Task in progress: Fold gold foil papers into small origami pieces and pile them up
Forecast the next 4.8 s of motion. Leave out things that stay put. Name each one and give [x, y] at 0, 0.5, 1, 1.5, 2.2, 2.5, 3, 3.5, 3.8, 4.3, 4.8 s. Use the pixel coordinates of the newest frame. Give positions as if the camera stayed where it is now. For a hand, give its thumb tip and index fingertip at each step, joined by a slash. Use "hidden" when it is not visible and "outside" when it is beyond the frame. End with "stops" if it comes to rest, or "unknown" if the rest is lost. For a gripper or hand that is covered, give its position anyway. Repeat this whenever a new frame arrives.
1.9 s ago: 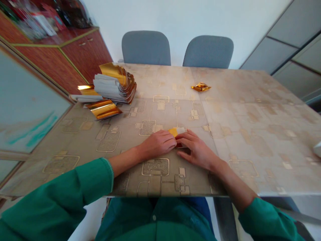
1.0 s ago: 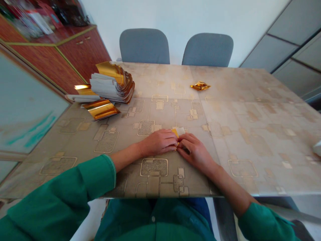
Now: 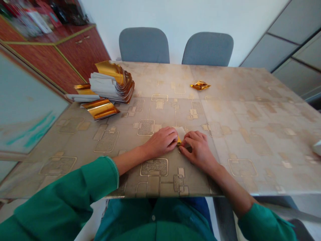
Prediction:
left hand: [176, 141]/[175, 144] [178, 141]/[175, 143] [177, 140]/[175, 143] [177, 140]/[175, 141] [179, 141]/[177, 141] [178, 139]/[174, 139] [171, 151]/[175, 145] [175, 147]/[176, 147] [175, 146]/[175, 145] [171, 148]/[173, 146] [165, 155]/[172, 147]
right hand: [181, 147]/[183, 148] [181, 143]/[185, 148] [181, 143]/[185, 148] [182, 143]/[185, 146] [182, 144]/[181, 144] [179, 148]/[179, 147] [179, 147]/[176, 146] [185, 143]/[176, 143] [183, 147]/[177, 143] [178, 150]/[174, 145] [178, 151]/[175, 145]

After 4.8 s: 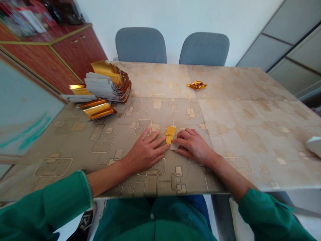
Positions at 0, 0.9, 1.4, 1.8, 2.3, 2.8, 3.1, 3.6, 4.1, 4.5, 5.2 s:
small folded gold foil paper: [171, 136] [171, 136] [171, 136] [171, 136] [172, 135] [169, 134] [169, 140] [169, 140] [168, 143] stops
left hand: [163, 154]/[170, 146] [163, 156]/[171, 145] [164, 156]/[172, 147] [164, 157]/[171, 148] [167, 165]/[172, 147] [158, 145]/[164, 144] [162, 150]/[166, 145] [164, 158]/[167, 145] [160, 144]/[163, 142] [164, 151]/[164, 143] [168, 155]/[165, 145]
right hand: [175, 150]/[172, 144] [175, 142]/[178, 144] [175, 142]/[177, 144] [175, 141]/[178, 142] [177, 146]/[173, 145] [170, 146]/[167, 145] [169, 141]/[165, 139] [171, 140]/[166, 135] [170, 142]/[167, 136] [170, 142]/[167, 137] [176, 148]/[173, 148]

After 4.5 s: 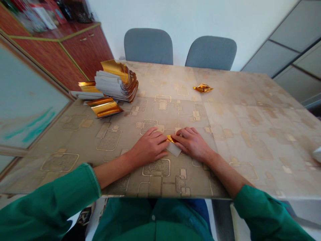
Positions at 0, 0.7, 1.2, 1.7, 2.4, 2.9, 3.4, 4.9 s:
small folded gold foil paper: [173, 145] [173, 144] [174, 142] [174, 141] [174, 142] [174, 139] [172, 139] [171, 139]
left hand: [169, 152]/[169, 144] [172, 156]/[170, 147] [173, 150]/[169, 148] [172, 146]/[169, 146] [172, 146]/[168, 146] [173, 147]/[173, 146] [172, 148]/[171, 147] [166, 148]/[169, 146]
right hand: [175, 144]/[172, 138] [180, 150]/[178, 149] [179, 149]/[180, 150] [177, 148]/[181, 149] [177, 146]/[178, 149] [176, 146]/[178, 148] [175, 146]/[175, 148] [176, 144]/[174, 144]

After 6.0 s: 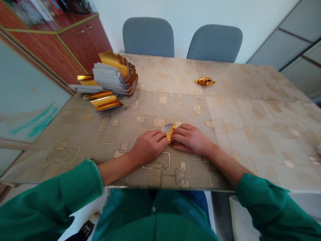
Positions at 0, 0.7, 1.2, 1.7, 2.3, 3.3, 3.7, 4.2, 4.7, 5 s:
left hand: [167, 142]/[166, 142] [159, 144]/[167, 140] [158, 146]/[167, 139] [159, 147]/[169, 141] [160, 147]/[170, 142] [165, 146]/[171, 141] [162, 139]/[165, 136] [166, 151]/[170, 134] [159, 143]/[165, 139] [165, 140]/[165, 138]
right hand: [172, 146]/[171, 141] [172, 138]/[172, 141] [172, 135]/[173, 137] [172, 136]/[172, 138] [170, 135]/[174, 136] [174, 136]/[175, 136] [170, 139]/[168, 138] [173, 139]/[170, 138] [177, 136]/[172, 135] [174, 139]/[172, 137]

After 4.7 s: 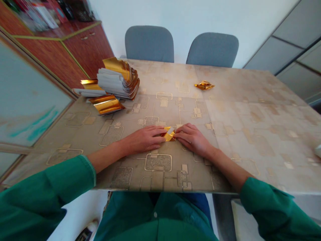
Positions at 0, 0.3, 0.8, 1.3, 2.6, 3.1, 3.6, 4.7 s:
left hand: [160, 145]/[166, 142] [166, 143]/[166, 140] [166, 140]/[167, 139] [163, 136]/[167, 137] [166, 130]/[166, 129] [166, 129]/[166, 131] [167, 131]/[168, 131] [170, 128]/[170, 129]
right hand: [178, 138]/[173, 138] [175, 141]/[173, 139] [172, 141]/[174, 140] [176, 138]/[175, 138] [174, 131]/[173, 130] [172, 130]/[172, 129] [172, 131]/[172, 132] [172, 127]/[170, 130]

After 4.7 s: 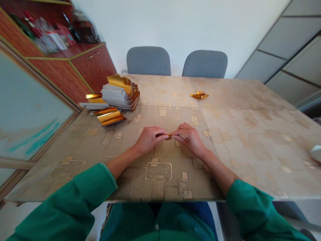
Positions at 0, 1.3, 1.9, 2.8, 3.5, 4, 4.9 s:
small folded gold foil paper: [170, 137] [172, 142] [172, 140] [172, 138] [172, 140] stops
left hand: [169, 136]/[169, 138] [169, 142]/[173, 141] [166, 137]/[169, 137] [169, 139]/[168, 137] [170, 139]/[171, 140] [170, 140]/[170, 139] [165, 151]/[170, 144]
right hand: [170, 135]/[169, 138] [172, 141]/[173, 147] [176, 139]/[178, 146] [175, 139]/[172, 141] [175, 138]/[174, 140] [174, 140]/[174, 140] [176, 142]/[177, 142]

